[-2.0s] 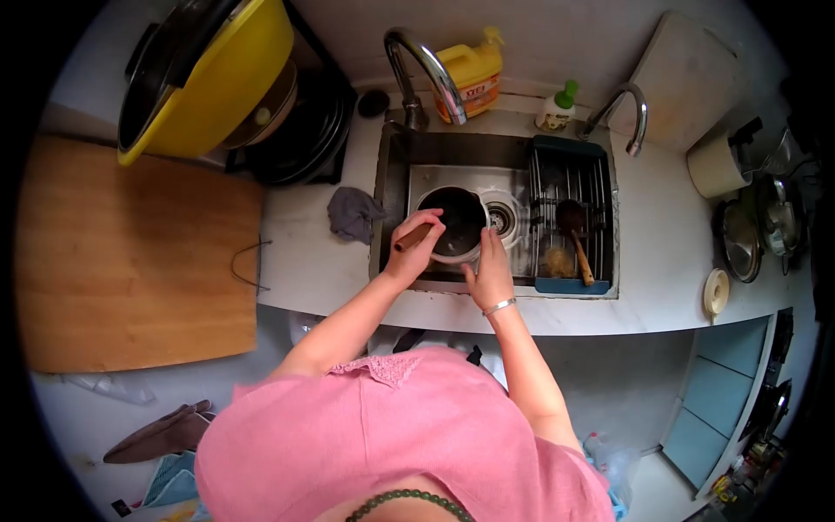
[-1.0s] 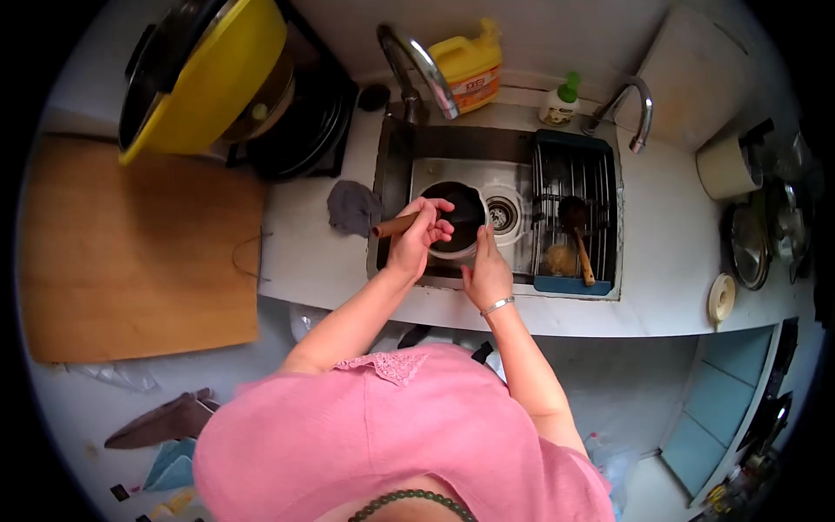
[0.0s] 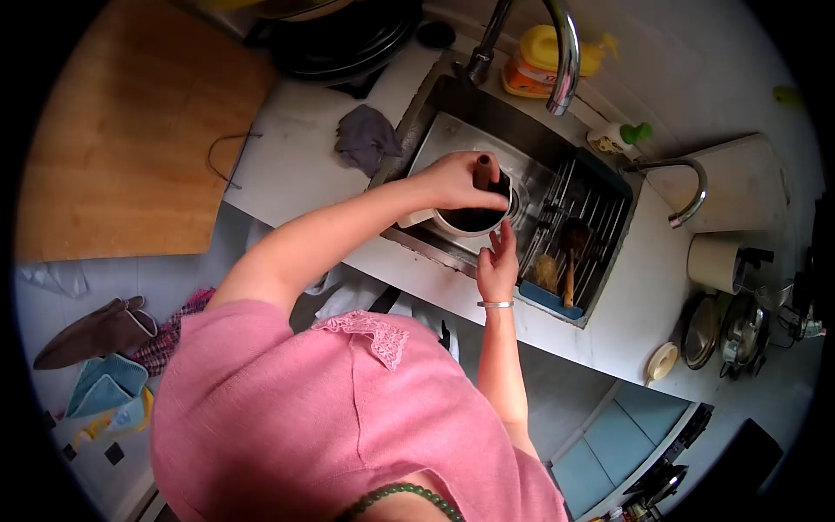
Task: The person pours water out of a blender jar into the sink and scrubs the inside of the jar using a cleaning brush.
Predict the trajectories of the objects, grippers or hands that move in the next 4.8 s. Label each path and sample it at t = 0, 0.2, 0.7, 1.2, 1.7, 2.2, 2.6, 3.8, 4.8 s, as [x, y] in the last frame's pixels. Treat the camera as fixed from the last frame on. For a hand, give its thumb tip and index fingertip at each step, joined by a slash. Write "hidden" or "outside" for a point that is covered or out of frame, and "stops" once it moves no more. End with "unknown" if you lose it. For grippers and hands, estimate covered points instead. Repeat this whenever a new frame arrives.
white blender jar with steel interior: [470, 202] [470, 197] [470, 196] [471, 195] [472, 198] [475, 204] [488, 194] [513, 182] [445, 241]
black cleaning brush with wooden handle: [480, 189] [478, 194] [481, 206] [460, 205] [465, 212] [560, 237] [607, 300] [632, 320] [571, 270]
left hand: [496, 192]/[490, 182] [493, 198]/[487, 199] [498, 218]/[473, 217] [481, 197]/[475, 219] [462, 238]/[441, 219] [442, 203]/[447, 152] [444, 214]/[439, 202] [555, 234]/[553, 223] [353, 292]/[349, 284]
right hand: [485, 251]/[508, 220] [484, 246]/[508, 219] [477, 246]/[507, 220] [479, 251]/[508, 219] [476, 245]/[504, 213] [562, 241]/[566, 229] [619, 308]/[619, 296] [634, 324]/[637, 317] [578, 283]/[573, 278]

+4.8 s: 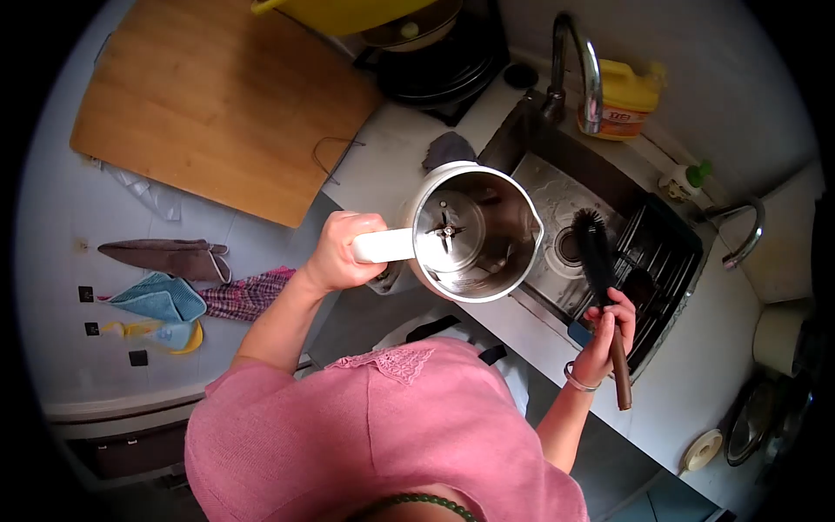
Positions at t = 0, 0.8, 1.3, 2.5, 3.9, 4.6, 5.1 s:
white blender jar with steel interior: [472, 232] [460, 235] [466, 247] [455, 254] [465, 241] [460, 237] [458, 238]
black cleaning brush with wooden handle: [605, 298] [620, 287] [529, 273] [485, 229] [485, 269] [482, 249] [488, 234]
left hand: [386, 256]/[382, 245] [381, 261]/[375, 249] [385, 271]/[379, 261] [379, 279]/[374, 273] [383, 277]/[377, 264] stops
right hand: [610, 312]/[606, 307] [675, 339]/[654, 300] [572, 271]/[546, 272] [456, 228]/[451, 223] [485, 281]/[472, 267] [488, 258]/[478, 248] [489, 245]/[483, 238]

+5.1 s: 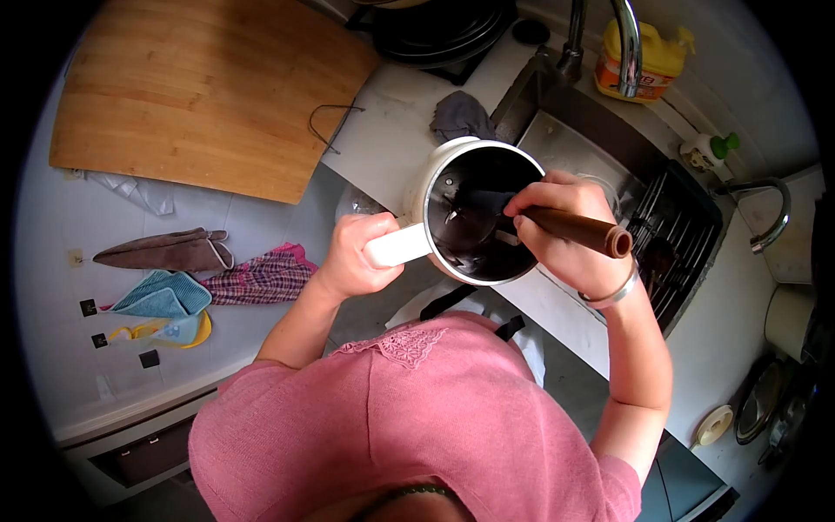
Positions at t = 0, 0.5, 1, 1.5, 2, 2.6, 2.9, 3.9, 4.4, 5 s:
white blender jar with steel interior: [481, 211] [474, 210] [465, 207] [418, 204] [372, 235] [380, 241] [419, 267] [440, 271] [422, 262] [403, 270]
black cleaning brush with wooden handle: [522, 210] [498, 226] [496, 195] [448, 249] [389, 239] [380, 275] [437, 290] [458, 288] [436, 277] [385, 305]
left hand: [398, 257]/[392, 246] [391, 249]/[382, 242] [394, 264]/[386, 255] [387, 277]/[366, 272] [328, 312]/[331, 285] [343, 255]/[332, 247] [369, 278]/[360, 272] [380, 291]/[382, 290] [374, 297]/[376, 290] [353, 274]/[364, 248]
right hand: [524, 223]/[516, 214] [512, 243]/[494, 240] [491, 198]/[491, 190] [460, 262]/[441, 262] [401, 252]/[385, 238] [383, 293]/[373, 276] [433, 300]/[433, 288] [451, 294]/[455, 286] [433, 278]/[444, 271] [391, 323]/[377, 307]

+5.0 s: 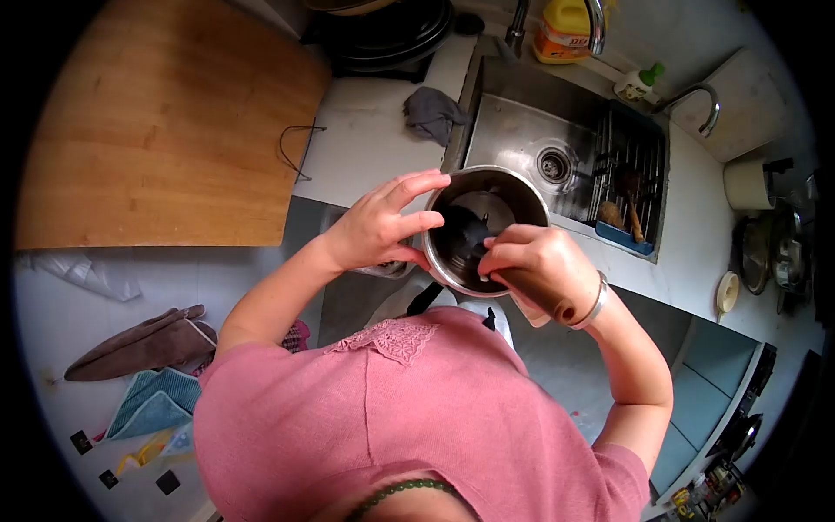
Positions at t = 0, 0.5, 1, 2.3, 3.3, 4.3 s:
white blender jar with steel interior: [487, 231] [483, 239] [488, 236] [505, 228] [504, 229] [510, 220]
black cleaning brush with wooden handle: [497, 264] [508, 244] [503, 254] [550, 230] [537, 254] [581, 239]
left hand: [424, 263]/[442, 223] [431, 276]/[430, 242] [425, 261]/[434, 234] [450, 267]/[451, 238] [436, 242]/[452, 220] [466, 274]/[468, 260]
right hand: [507, 280]/[491, 268] [500, 252]/[517, 241] [501, 266]/[501, 252] [555, 218]/[535, 219] [546, 279]/[547, 258] [632, 288]/[629, 280]

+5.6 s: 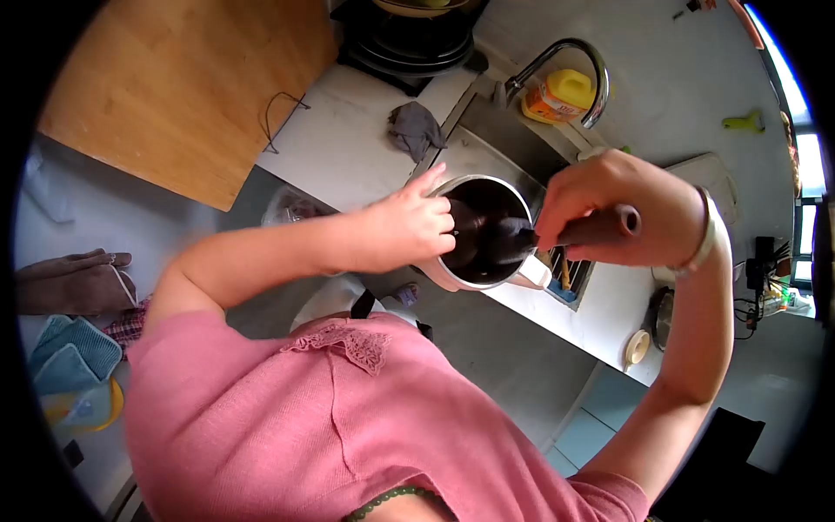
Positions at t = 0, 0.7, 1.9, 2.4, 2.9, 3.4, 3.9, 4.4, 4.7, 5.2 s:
black cleaning brush with wooden handle: [545, 235] [556, 216] [520, 271] [538, 256] [529, 232] [521, 200] [527, 225] [518, 226] [519, 217] [527, 228]
left hand: [419, 254]/[426, 248] [466, 295]/[459, 214] [470, 294]/[461, 237] [467, 294]/[457, 243] [467, 292]/[455, 241] [463, 293]/[455, 235] unknown
right hand: [579, 251]/[556, 244] [564, 185]/[554, 192] [538, 292]/[526, 285] [559, 264]/[546, 262] [541, 236]/[534, 232] [543, 177]/[529, 187] [527, 208]/[525, 219] [523, 225]/[520, 228] [523, 201]/[518, 214] [522, 221]/[522, 220]

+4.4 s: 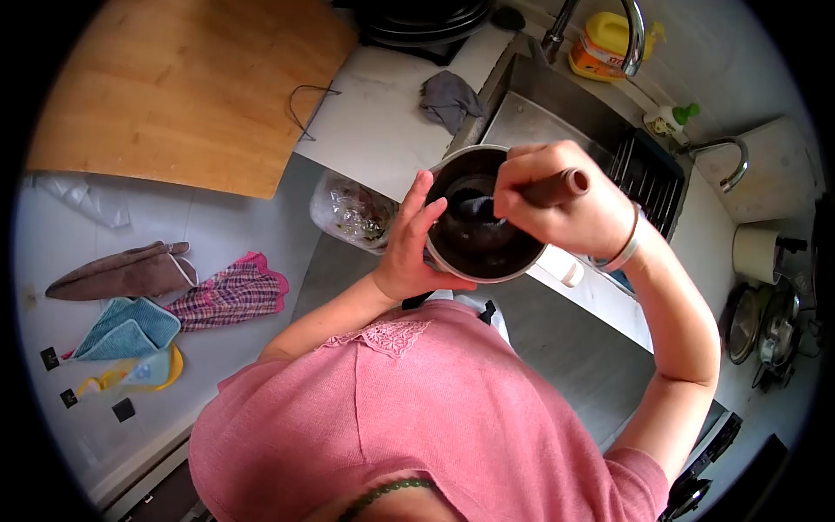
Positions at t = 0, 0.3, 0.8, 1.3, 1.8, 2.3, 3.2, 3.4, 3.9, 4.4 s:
white blender jar with steel interior: [483, 214] [485, 213] [485, 215] [486, 217] [483, 216] [488, 216] [480, 212] [483, 211] [486, 214] [520, 181]
black cleaning brush with wooden handle: [506, 202] [512, 191] [518, 206] [535, 213] [509, 248] [542, 206] [549, 245] [597, 222] [669, 254] [655, 273]
left hand: [473, 281]/[445, 201] [473, 279]/[445, 199] [472, 283]/[443, 200] [474, 282]/[444, 203] [474, 280]/[444, 203] [476, 282]/[437, 198] [470, 287]/[413, 189] [468, 286]/[416, 183] [446, 276]/[451, 243] [498, 247]/[459, 207]
right hand: [511, 201]/[510, 205] [514, 170]/[513, 186] [507, 196]/[513, 194] [537, 206]/[535, 203] [507, 257]/[508, 249] [574, 164]/[558, 187] [533, 234]/[541, 240] [604, 194]/[590, 211] [725, 312]/[712, 301] [683, 331]/[676, 315]

